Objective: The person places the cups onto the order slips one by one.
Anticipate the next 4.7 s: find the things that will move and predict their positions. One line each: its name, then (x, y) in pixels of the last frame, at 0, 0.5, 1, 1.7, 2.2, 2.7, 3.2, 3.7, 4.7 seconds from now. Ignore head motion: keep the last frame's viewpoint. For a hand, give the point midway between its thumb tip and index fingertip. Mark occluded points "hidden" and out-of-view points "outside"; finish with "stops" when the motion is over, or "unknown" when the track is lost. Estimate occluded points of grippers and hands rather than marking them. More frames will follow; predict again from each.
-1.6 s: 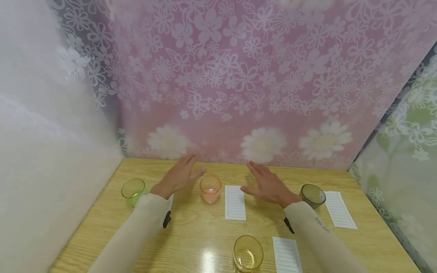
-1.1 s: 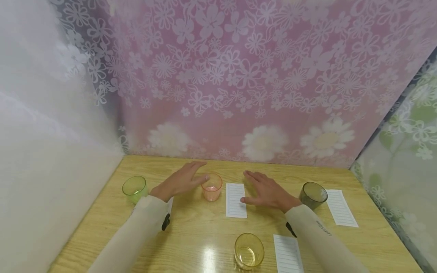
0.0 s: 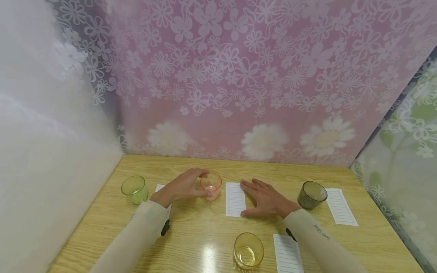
pink translucent cup: (211, 187) (212, 185) (223, 185) (229, 188) stops
white lined order slip: (236, 199) (235, 199) (232, 202) (229, 204) stops
left hand: (215, 182) (217, 182) (228, 181) (233, 184) (233, 184) (231, 180) (239, 191) (243, 202) (253, 236)
right hand: (246, 197) (245, 198) (241, 198) (239, 199) (240, 197) (247, 196) (257, 201) (270, 214) (294, 240)

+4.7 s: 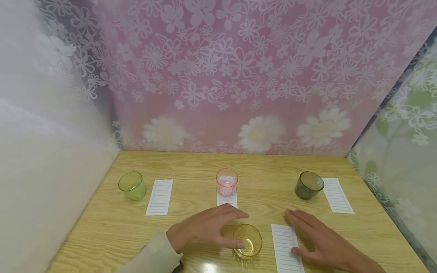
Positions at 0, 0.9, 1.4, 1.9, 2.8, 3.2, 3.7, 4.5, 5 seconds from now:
yellow translucent cup: (247, 241) (247, 241) (247, 242) (249, 240) (258, 238) (263, 237) stops
white lined order slip: (286, 249) (286, 249) (287, 252) (283, 251) (274, 253) (268, 259) (263, 260) stops
left hand: (251, 228) (251, 240) (252, 241) (253, 239) (261, 236) (266, 235) (271, 236) stops
right hand: (292, 230) (295, 245) (295, 246) (291, 244) (279, 242) (273, 241) (270, 239) stops

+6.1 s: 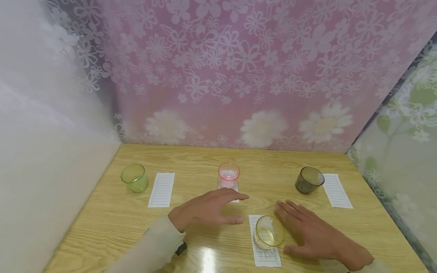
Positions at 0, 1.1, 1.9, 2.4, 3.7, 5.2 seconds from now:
left hand: (251, 207) (193, 165) (163, 155) (148, 156) (140, 166) (140, 172)
right hand: (282, 226) (248, 164) (214, 151) (197, 154) (171, 174) unknown

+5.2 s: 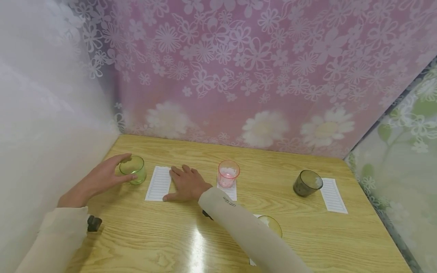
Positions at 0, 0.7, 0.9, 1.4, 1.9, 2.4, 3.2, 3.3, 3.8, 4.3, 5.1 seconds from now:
green translucent cup: (133, 169) (143, 168) (147, 168) (152, 169) (152, 171) (153, 172) (158, 173) stops
white lined order slip: (158, 184) (158, 184) (158, 185) (154, 190) (152, 191) (151, 192) (156, 191) stops
left hand: (140, 164) (149, 163) (153, 163) (158, 164) (159, 166) (159, 167) (162, 156) (164, 155) (182, 153) (210, 150) (249, 158)

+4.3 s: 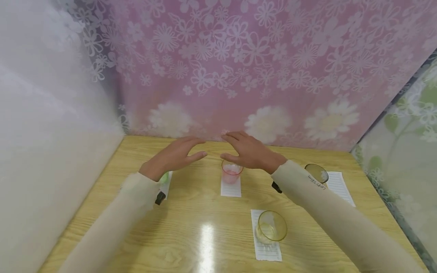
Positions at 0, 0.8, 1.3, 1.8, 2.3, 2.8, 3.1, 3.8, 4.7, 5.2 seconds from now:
dark grey translucent cup: (317, 173) (317, 173) (317, 173) (317, 173) (317, 173) (317, 173) (317, 173) (320, 173) (312, 166) (309, 164)
white lined order slip: (339, 187) (339, 187) (339, 187) (339, 187) (339, 187) (339, 187) (339, 187) (337, 188) (334, 187) (321, 185)
left hand: (211, 148) (251, 155) (267, 157) (287, 161) (302, 166) (310, 170) (315, 173) (321, 176) (314, 167) (310, 164)
right hand: (226, 147) (265, 145) (291, 143) (317, 145) (333, 150) (342, 162) (344, 170) (343, 181) (340, 181) (324, 181)

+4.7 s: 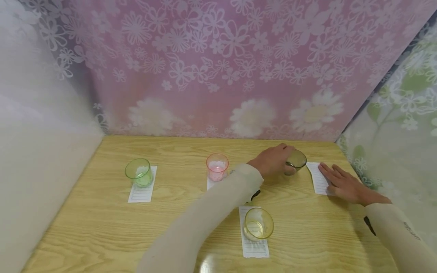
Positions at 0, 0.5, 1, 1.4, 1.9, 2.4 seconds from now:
dark grey translucent cup: (296, 161) (292, 159) (292, 161) (292, 164) (291, 170) (292, 173)
white lined order slip: (319, 179) (307, 178) (295, 184) (287, 187) (285, 190) (284, 191)
left hand: (300, 160) (296, 157) (296, 158) (296, 161) (296, 167) (296, 170)
right hand: (325, 173) (310, 173) (301, 178) (295, 180) (292, 180) (291, 179)

